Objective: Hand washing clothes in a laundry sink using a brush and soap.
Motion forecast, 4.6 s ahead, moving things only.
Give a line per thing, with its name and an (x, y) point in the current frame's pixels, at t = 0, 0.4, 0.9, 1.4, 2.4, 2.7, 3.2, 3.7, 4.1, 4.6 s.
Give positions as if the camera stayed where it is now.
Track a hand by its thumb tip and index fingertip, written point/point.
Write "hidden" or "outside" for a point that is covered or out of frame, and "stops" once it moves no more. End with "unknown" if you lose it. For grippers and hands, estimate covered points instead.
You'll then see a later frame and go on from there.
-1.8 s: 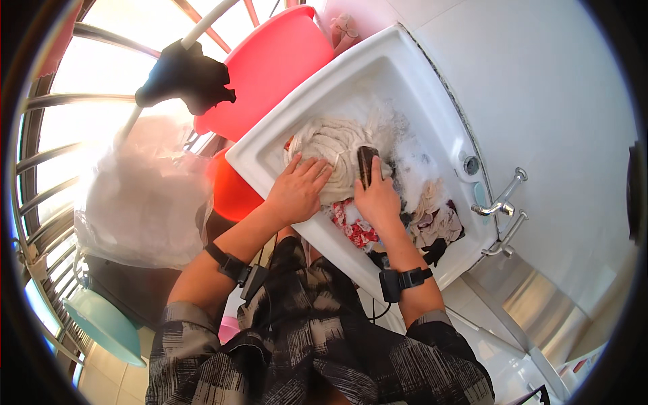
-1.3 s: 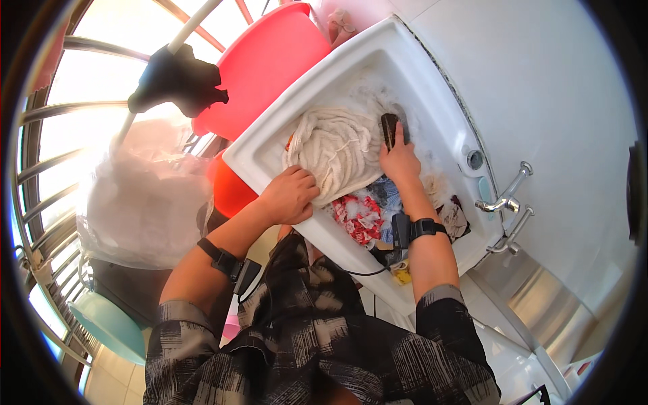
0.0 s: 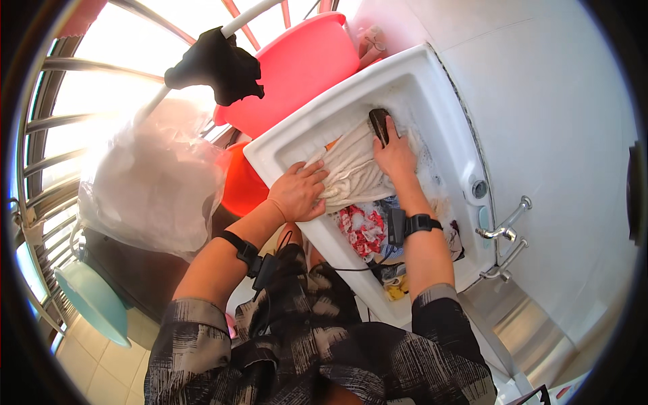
white garment with cartoon print: (352, 170) (348, 170) (347, 168) (371, 160) (357, 173) (351, 170) (356, 165) (354, 156) (358, 165) (348, 174)
dark brown scrub brush: (380, 126) (388, 144) (392, 144) (349, 157) (393, 147) (374, 141) (401, 134) (405, 149) (408, 150) (370, 183)
left hand: (322, 201)/(315, 190) (321, 156)/(317, 154) (318, 142)/(313, 133) (317, 194)/(327, 189) (333, 189)/(340, 154) (336, 175)/(336, 140) (341, 208)/(340, 203) (342, 199)/(346, 191) (337, 225)/(337, 221) (314, 182)/(305, 156)
right hand: (374, 139)/(387, 115) (376, 155)/(398, 138) (383, 149)/(405, 142) (352, 165)/(375, 141) (383, 157)/(406, 145) (364, 156)/(383, 135) (390, 142)/(413, 131) (393, 157)/(417, 150) (395, 160)/(417, 153) (368, 197)/(380, 176)

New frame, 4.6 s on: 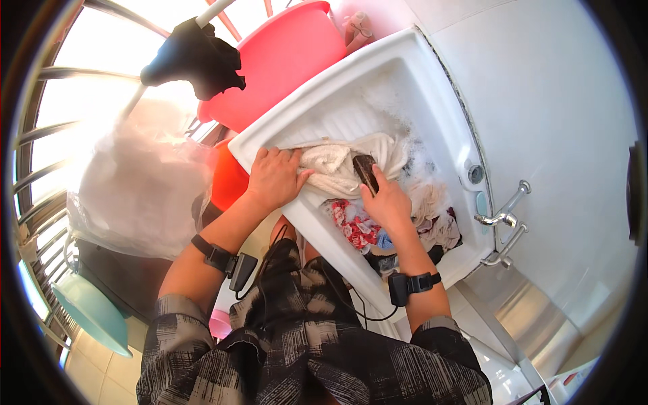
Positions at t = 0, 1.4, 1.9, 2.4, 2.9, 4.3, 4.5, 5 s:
white garment with cartoon print: (342, 165) (331, 167) (330, 169) (350, 162) (337, 165) (335, 157) (355, 139) (355, 149)
dark brown scrub brush: (366, 173) (346, 140) (333, 140) (401, 119) (362, 118) (357, 119) (325, 161) (406, 175)
left hand: (307, 175)/(297, 147) (299, 178)/(308, 163) (299, 178)/(307, 166) (299, 178)/(308, 153) (298, 177)/(303, 162) (303, 181)/(297, 178) stops
right hand: (364, 188)/(375, 165) (352, 147)/(368, 121) (337, 156)/(342, 128) (386, 130)/(403, 111) (353, 133)/(363, 110) (351, 134)/(359, 107) (333, 171)/(334, 141) (403, 184)/(417, 162)

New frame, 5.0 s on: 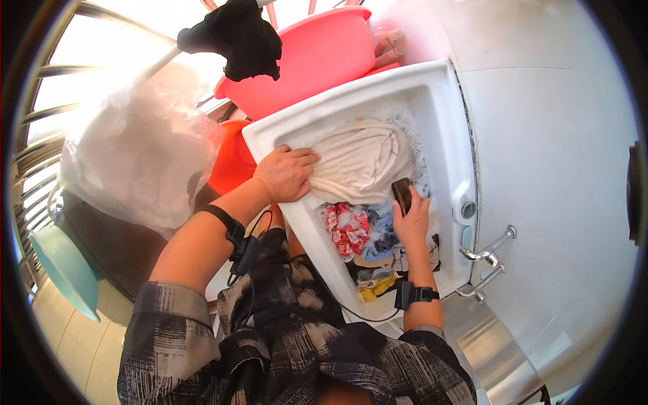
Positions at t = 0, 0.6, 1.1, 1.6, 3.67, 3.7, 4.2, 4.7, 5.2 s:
white garment with cartoon print: (360, 160) (355, 159) (382, 160) (385, 202) (377, 158) (375, 155) (385, 168) (391, 183) (395, 190)
dark brown scrub brush: (403, 195) (406, 212) (408, 225) stops
left hand: (305, 180)/(302, 175) (308, 177)/(305, 170) (331, 228)/(334, 221) (366, 192)/(369, 175) (382, 185)/(384, 178) (380, 184)/(381, 179) (390, 204)/(393, 196) (395, 170)/(402, 190) (398, 187)/(405, 185)
right hand: (397, 203)/(414, 185) (362, 126)/(364, 135) (344, 152)/(353, 145) (407, 206)/(395, 182) (377, 194)/(386, 187) (374, 195)/(382, 189) (398, 185)/(397, 185) (396, 205)/(403, 188) (408, 200)/(405, 199)

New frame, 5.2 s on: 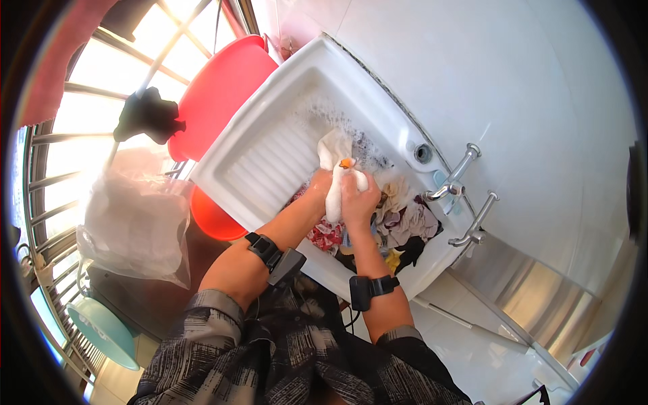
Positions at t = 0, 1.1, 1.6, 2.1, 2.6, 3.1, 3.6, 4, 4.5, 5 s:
white garment with cartoon print: (338, 170) (333, 162) (329, 175) (325, 164) (320, 150) (333, 152) (306, 165) (294, 165) (317, 157) (328, 158)
left hand: (343, 167)/(352, 162) (321, 163)/(324, 178) (327, 180)/(336, 169) (321, 156)/(325, 150) (323, 164)/(330, 141) (323, 153)/(309, 137) (315, 156)/(326, 151) (311, 155)/(316, 148) (293, 161)/(290, 139) (310, 184)/(312, 138)
right hand: (347, 172)/(349, 174) (339, 171)/(350, 154) (295, 194)/(307, 177) (333, 145)/(342, 145) (338, 170)/(346, 157) (350, 166)/(360, 145) (305, 183)/(300, 163) (315, 152)/(312, 145) (339, 161)/(347, 145) (345, 164)/(346, 142)

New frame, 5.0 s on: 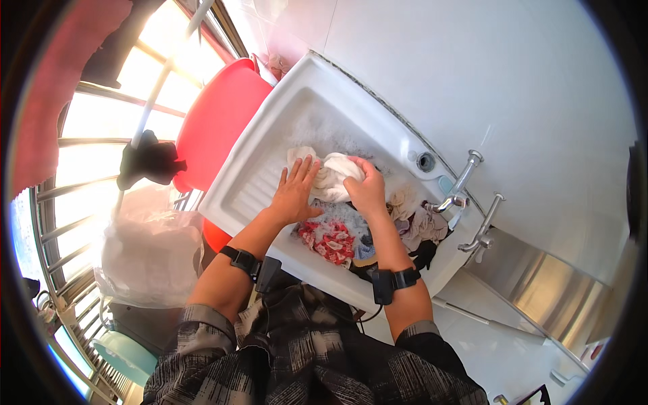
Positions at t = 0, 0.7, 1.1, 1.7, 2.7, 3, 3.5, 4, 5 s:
white garment with cartoon print: (330, 176) (381, 204) (378, 190) (373, 205) (371, 207) (360, 213) (355, 212) (380, 210) (384, 218)
left hand: (315, 203)/(312, 158) (363, 192)/(355, 174) (382, 195)/(367, 174) (364, 241)/(373, 172) (388, 223)/(358, 176) (355, 191)/(353, 165) (356, 173)/(366, 167) (388, 231)/(359, 168) (397, 203)/(380, 182)
right hand: (347, 181)/(346, 158) (432, 215)/(403, 181) (395, 186)/(373, 171) (406, 184)/(378, 168) (409, 184)/(400, 177) (395, 193)/(394, 188) (383, 208)/(392, 203) (424, 195)/(396, 179) (417, 189)/(404, 191)

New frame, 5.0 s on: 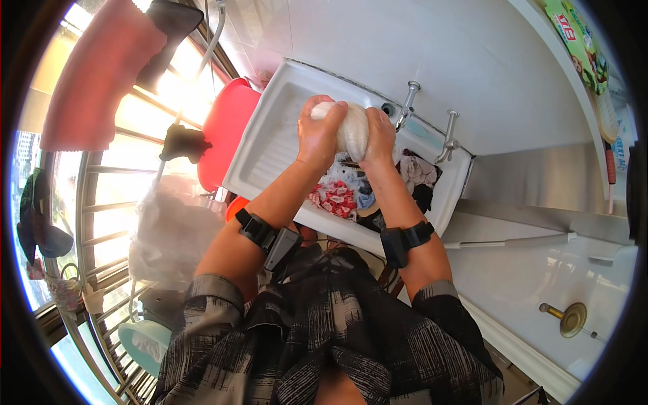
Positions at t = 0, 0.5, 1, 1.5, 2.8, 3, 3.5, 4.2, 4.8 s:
white garment with cartoon print: (348, 128) (339, 130) (349, 119) (345, 112) (318, 144) (323, 149) (354, 153) (332, 137) (281, 178)
left hand: (343, 103)/(334, 101) (326, 103)/(318, 102) (362, 123)/(343, 84) (331, 85)/(327, 85) (344, 106)/(361, 111) (342, 109)/(358, 113) (311, 139)/(307, 133) (323, 123)/(325, 119) (263, 181)/(250, 170)
right hand: (367, 108)/(360, 112) (356, 114)/(347, 113) (368, 102)/(340, 101) (360, 94)/(361, 99) (318, 146)/(324, 135) (321, 153)/(327, 139) (356, 146)/(365, 141) (355, 130)/(354, 132) (295, 145)/(298, 156)

